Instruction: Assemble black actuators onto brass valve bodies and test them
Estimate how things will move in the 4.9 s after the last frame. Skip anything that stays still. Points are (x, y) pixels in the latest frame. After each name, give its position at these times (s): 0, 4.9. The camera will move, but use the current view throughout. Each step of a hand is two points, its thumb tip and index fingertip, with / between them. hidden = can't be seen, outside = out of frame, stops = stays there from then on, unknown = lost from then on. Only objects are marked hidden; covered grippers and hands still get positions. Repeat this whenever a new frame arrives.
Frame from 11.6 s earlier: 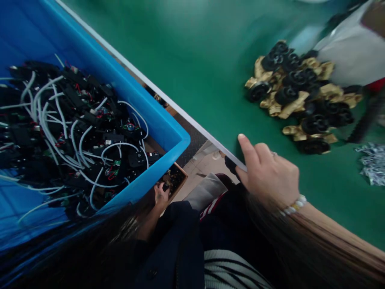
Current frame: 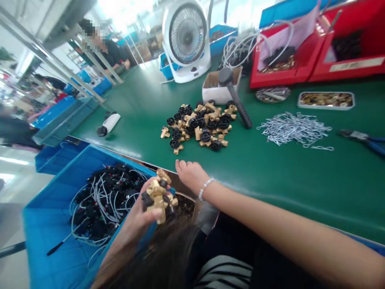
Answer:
left hand: (163, 196)/(158, 170) (185, 165)/(158, 151)

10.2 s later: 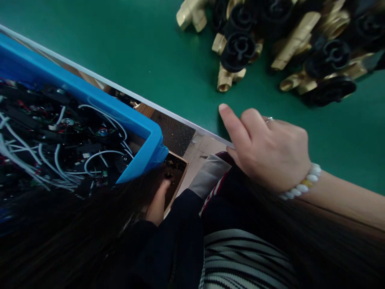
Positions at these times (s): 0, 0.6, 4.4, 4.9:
right hand: (231, 130)/(221, 106) (242, 133)/(223, 111) (228, 134)/(215, 106) (228, 134)/(215, 108)

